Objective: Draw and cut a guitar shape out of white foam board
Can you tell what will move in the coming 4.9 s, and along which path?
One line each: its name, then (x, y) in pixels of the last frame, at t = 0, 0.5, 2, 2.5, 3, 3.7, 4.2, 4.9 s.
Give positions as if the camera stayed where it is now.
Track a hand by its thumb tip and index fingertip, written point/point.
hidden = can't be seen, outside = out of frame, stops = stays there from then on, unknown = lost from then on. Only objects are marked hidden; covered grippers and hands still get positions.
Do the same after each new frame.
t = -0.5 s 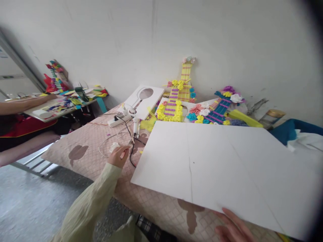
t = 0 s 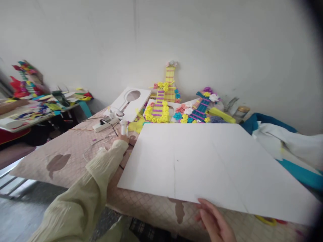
large white foam board: (204, 165) (202, 164) (187, 163) (184, 164) (199, 181) (199, 176) stops
white marker with green tip: hidden (134, 135) outside hidden hidden (192, 128) (190, 127) (187, 128)
left hand: (129, 139)/(127, 141) (132, 148)/(129, 150) (138, 140)/(136, 145) (134, 139)/(134, 142) (135, 142)/(134, 147) (135, 146)/(136, 152) stops
right hand: (204, 210)/(201, 202) (198, 208)/(188, 205) outside/(303, 196) unknown

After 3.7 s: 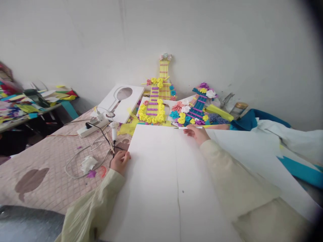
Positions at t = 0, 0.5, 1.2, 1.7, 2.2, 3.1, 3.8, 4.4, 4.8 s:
white marker with green tip: (192, 128) (189, 127) (186, 128) (186, 131) (186, 131) (187, 136) (187, 138) (189, 143) (188, 141)
right hand: (186, 127)/(187, 127) (187, 124)/(188, 126) (185, 127)/(186, 128) (186, 128)/(187, 129) (187, 128)/(187, 129) (187, 134)/(188, 134) (189, 136)/(189, 137) (189, 140)/(190, 141) (188, 140)/(189, 141)

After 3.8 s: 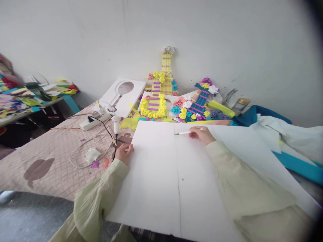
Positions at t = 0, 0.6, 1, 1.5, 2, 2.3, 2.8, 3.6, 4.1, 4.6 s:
large white foam board: (203, 174) (203, 174) (203, 174) (203, 174) (203, 174) (203, 174) (203, 174) (198, 158) stops
white marker with green tip: (188, 132) (189, 137) (189, 135) (190, 141) (190, 146) (191, 152) (192, 154) (194, 143) (184, 142) (185, 147)
left hand: (132, 146)/(133, 151) (132, 146)/(133, 151) (132, 146)/(133, 151) (132, 145)/(133, 150) (132, 145)/(133, 150) (132, 145)/(133, 150) (132, 145)/(133, 150) (128, 140)/(130, 144) stops
right hand: (190, 131)/(190, 132) (190, 135)/(191, 136) (189, 134)/(190, 135) (190, 140)/(191, 141) (191, 144)/(192, 145) (192, 150)/(193, 152) (193, 151)/(193, 154) (196, 140)/(195, 143) (187, 141)/(187, 143) (187, 144)/(188, 147)

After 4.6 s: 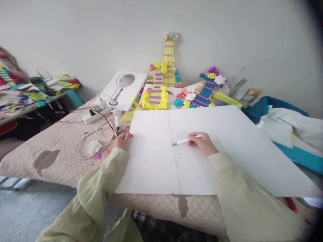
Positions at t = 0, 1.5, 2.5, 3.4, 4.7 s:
white marker with green tip: (186, 140) (189, 149) (194, 160) (198, 170) (200, 178)
right hand: (188, 137)/(189, 140) (191, 145)/(191, 149) (195, 157)/(197, 161) (199, 167)/(201, 172) (203, 175)/(202, 179)

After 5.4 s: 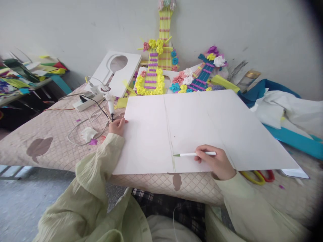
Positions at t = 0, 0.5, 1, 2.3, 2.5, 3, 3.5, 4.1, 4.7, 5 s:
white marker with green tip: (194, 155) (192, 152) (194, 162) (210, 170) (207, 173) (185, 162) (149, 133) (117, 107) stops
small crumpled white tissue: (89, 133) (89, 133) (89, 133) (89, 133) (89, 133) (89, 133) (89, 133) (89, 133) (84, 134) (143, 165)
left hand: (124, 119)/(127, 122) (124, 119)/(127, 122) (124, 119)/(126, 122) (180, 195)/(182, 181) (186, 202)/(185, 185) (161, 176)/(161, 179) unknown
right hand: (196, 151)/(197, 155) (192, 148)/(193, 152) (195, 158)/(197, 163) (234, 183)/(232, 191) (235, 191)/(232, 198) (213, 183)/(207, 172) (242, 138)/(255, 153) (249, 172)/(254, 203) (247, 192)/(242, 189) (197, 203)/(192, 182)

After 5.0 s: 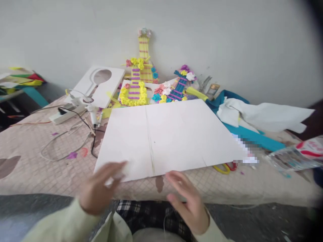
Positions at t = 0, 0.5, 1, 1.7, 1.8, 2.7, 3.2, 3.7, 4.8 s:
small crumpled white tissue: (125, 171) (183, 171) (183, 138) (177, 135) (180, 157) (178, 187) (168, 105) (180, 138) (223, 175)
left hand: (119, 172)/(123, 162) (161, 191)/(164, 170) (137, 172)/(141, 159) stops
right hand: (172, 197)/(167, 178) (190, 171)/(181, 166) (186, 139)/(182, 141) (180, 138)/(176, 139) (183, 157)/(180, 160) (179, 180)/(176, 183) (166, 107)/(168, 107) (184, 138)/(182, 141) (221, 173)/(224, 174)

